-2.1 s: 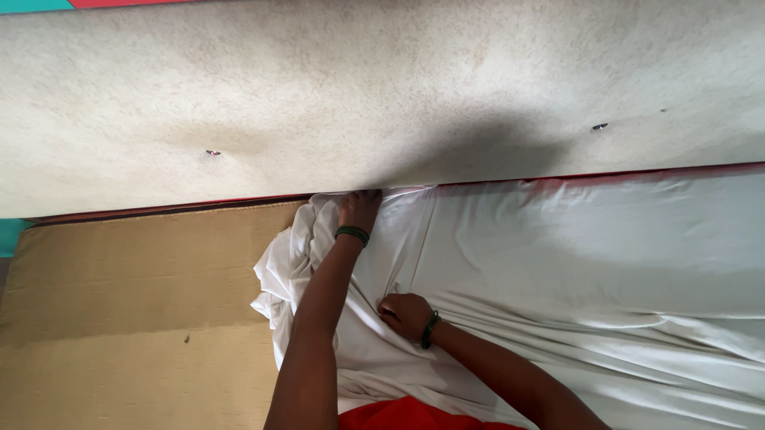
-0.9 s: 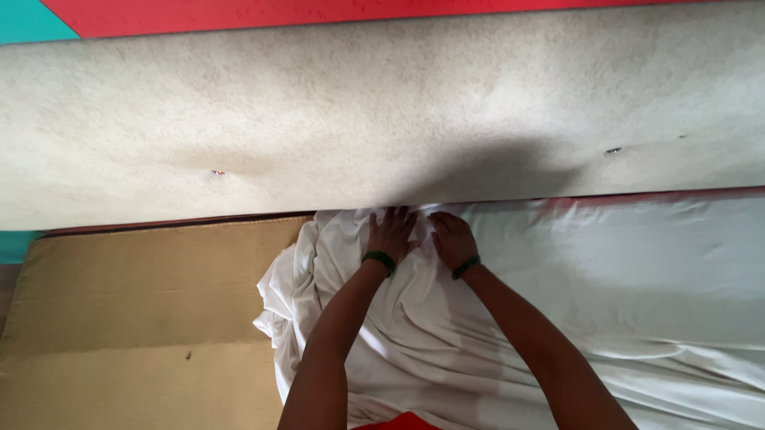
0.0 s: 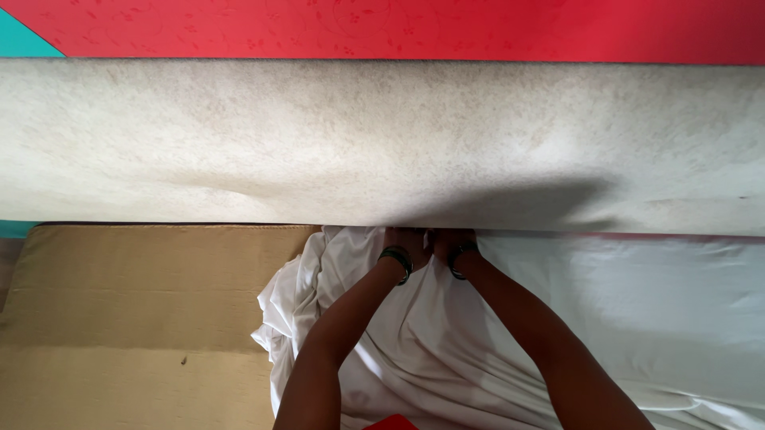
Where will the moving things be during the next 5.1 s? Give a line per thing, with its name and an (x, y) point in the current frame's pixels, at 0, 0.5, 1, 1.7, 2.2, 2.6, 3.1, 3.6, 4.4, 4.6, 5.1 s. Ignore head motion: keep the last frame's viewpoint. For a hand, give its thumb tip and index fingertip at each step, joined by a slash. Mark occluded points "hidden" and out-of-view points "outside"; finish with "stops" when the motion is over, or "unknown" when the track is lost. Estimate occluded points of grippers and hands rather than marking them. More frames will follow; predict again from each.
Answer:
white bed sheet: (532, 313) (541, 322) (544, 316) (540, 356) (536, 365) (537, 365) (541, 366) (545, 350) (534, 348) (537, 338) (565, 318)
left hand: (432, 240)/(423, 225) (426, 249)/(414, 221) (419, 245)/(410, 215) (387, 243)/(384, 233) (373, 246)/(377, 233) (371, 250)/(377, 234) (397, 271)/(397, 257) (398, 281)/(392, 251) (399, 285)/(391, 253) (395, 288)/(387, 255) (400, 315)/(385, 261)
right hand: (430, 233)/(434, 234) (450, 241)/(456, 223) (444, 238)/(461, 211) (415, 333)/(426, 308) (409, 353)/(412, 354) (406, 358)/(413, 354) (403, 354)/(411, 352) (454, 279)/(475, 253) (413, 335)/(412, 296) (428, 339)/(415, 298) (448, 303)/(442, 261)

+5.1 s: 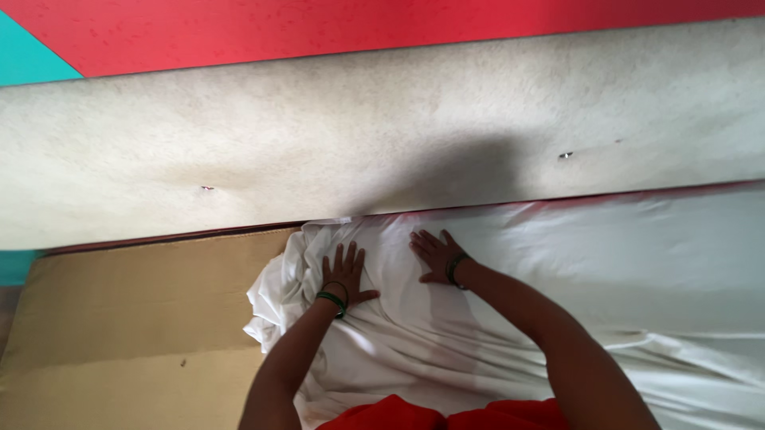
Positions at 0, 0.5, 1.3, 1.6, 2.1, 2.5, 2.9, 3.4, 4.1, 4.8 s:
white bed sheet: (526, 281) (519, 287) (518, 275) (498, 285) (466, 308) (464, 310) (459, 312) (460, 314) (460, 304) (462, 296)
left hand: (379, 296)/(361, 249) (372, 303)/(355, 256) (397, 293)/(378, 247) (397, 293)/(387, 248) (334, 277)/(339, 258) (305, 274)/(302, 256) (248, 264)/(248, 250) (331, 265)/(330, 239) (323, 260)/(319, 229) (348, 247)/(337, 230)
right hand: (422, 280)/(413, 243) (416, 286)/(412, 255) (439, 273)/(435, 243) (393, 271)/(404, 238) (354, 272)/(369, 246) (377, 266)/(382, 258) (367, 275)/(369, 269) (338, 298)/(339, 297) (362, 252)/(364, 225) (354, 244)/(364, 240)

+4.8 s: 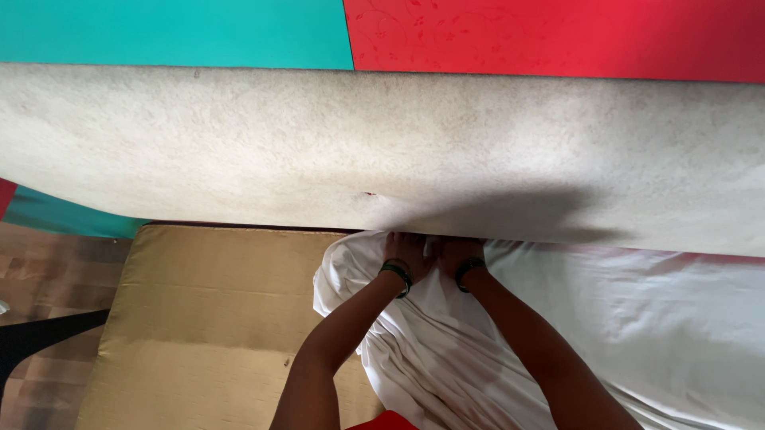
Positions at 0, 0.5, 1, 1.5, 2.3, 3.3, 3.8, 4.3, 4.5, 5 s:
white bed sheet: (556, 328) (557, 330) (558, 333) (555, 339) (550, 339) (555, 347) (552, 351) (554, 357) (559, 351) (556, 342)
left hand: (436, 253)/(423, 232) (427, 255)/(423, 227) (426, 262)/(420, 229) (413, 261)/(398, 221) (412, 260)/(399, 224) (407, 239)/(413, 224) (404, 243)/(409, 229) (392, 235)/(391, 223) (400, 236)/(397, 228) (440, 259)/(441, 231)
right hand: (437, 249)/(445, 246) (443, 247)/(461, 229) (442, 244)/(462, 220) (440, 250)/(460, 229) (417, 250)/(437, 227) (435, 269)/(448, 252) (430, 269)/(450, 248) (440, 278)/(454, 254) (467, 261)/(481, 239) (460, 246)/(475, 225)

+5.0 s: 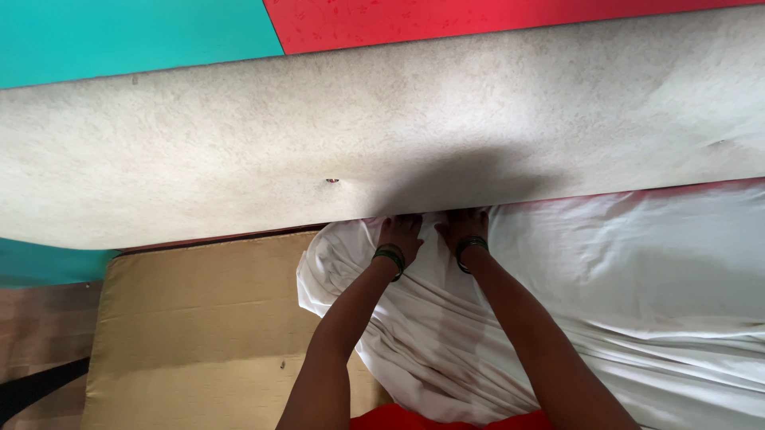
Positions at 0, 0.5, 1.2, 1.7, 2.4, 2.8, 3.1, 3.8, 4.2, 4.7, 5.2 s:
white bed sheet: (544, 301) (542, 310) (538, 323) (530, 328) (544, 322) (574, 314) (574, 309) (580, 306) (580, 299) stops
left hand: (423, 243)/(420, 216) (411, 254)/(410, 226) (380, 251)/(377, 243) (380, 248)/(375, 239) (376, 250)/(372, 244) (388, 262)/(384, 246) (404, 290)/(390, 255) (405, 277)/(405, 264) (406, 259)/(397, 249) (377, 228)/(374, 219) (373, 242)/(368, 229)
right hand: (439, 227)/(451, 205) (433, 247)/(447, 222) (410, 272)/(420, 269) (398, 286)/(414, 274) (416, 273)/(419, 258) (429, 281)/(427, 257) (433, 284)/(431, 258) (441, 271)/(443, 267) (469, 251)/(470, 247) (475, 257)/(477, 255) (474, 252)/(478, 247)

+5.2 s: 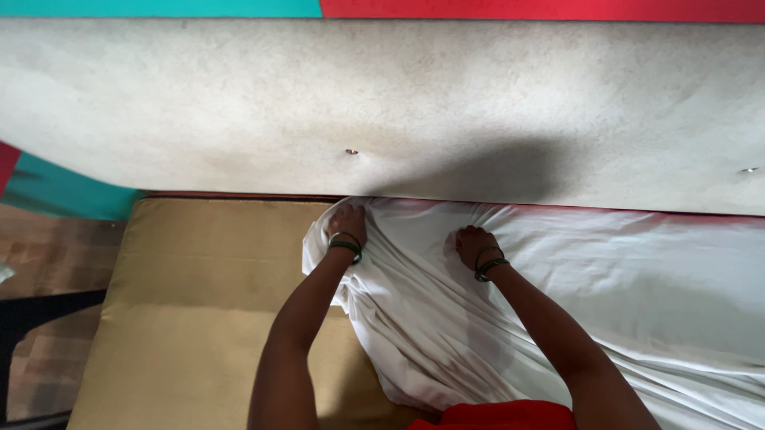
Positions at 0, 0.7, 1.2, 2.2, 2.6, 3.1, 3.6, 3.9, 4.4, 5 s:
white bed sheet: (556, 305) (530, 315) (523, 310) (452, 304) (446, 318) (442, 322) (423, 329) (416, 328) (397, 326) (397, 324)
left hand: (363, 225)/(359, 212) (365, 283)/(363, 277) (320, 310)/(301, 299) (247, 254)/(230, 237) (297, 291)/(291, 294) (223, 243)/(213, 235) (247, 263)/(200, 246) (258, 304)/(228, 272) (145, 267)/(142, 258) (275, 294)/(277, 280)
right hand: (458, 247)/(463, 243) (382, 271)/(386, 269) (365, 288)/(369, 283) (316, 274)/(323, 269) (284, 303)/(290, 291) (315, 347)/(323, 327) (242, 324)/(257, 315) (318, 352)/(324, 334) (213, 365)/(216, 360) (330, 317)/(341, 307)

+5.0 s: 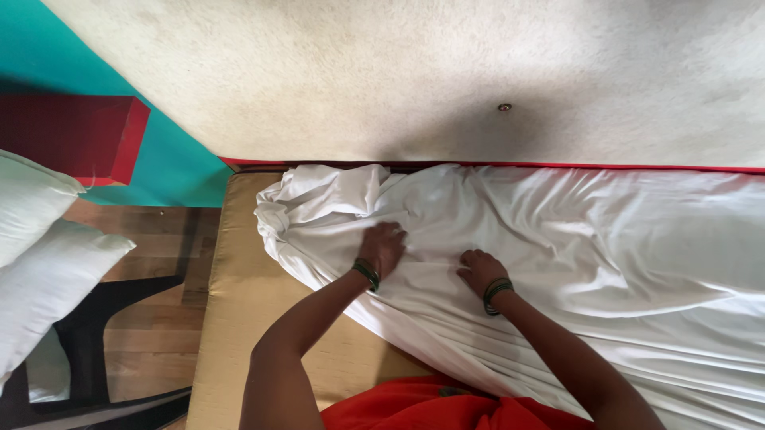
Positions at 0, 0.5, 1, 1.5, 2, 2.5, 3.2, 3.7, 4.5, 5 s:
white bed sheet: (532, 275) (526, 268) (504, 291) (551, 301) (562, 287) (566, 275) (560, 271) stops
left hand: (402, 248)/(403, 235) (396, 270)/(395, 263) (456, 266)/(444, 257) (493, 285)/(486, 278) (515, 240)/(512, 231) (516, 235)/(507, 234) (453, 187)/(454, 182) (408, 170)/(401, 166) (397, 175)/(393, 172) (418, 187)/(416, 180)
right hand: (458, 270)/(465, 262) (432, 284)/(436, 280) (523, 291)/(510, 272) (525, 279)/(525, 279) (548, 236)/(552, 231) (544, 231)/(550, 229) (534, 227)/(536, 223) stops

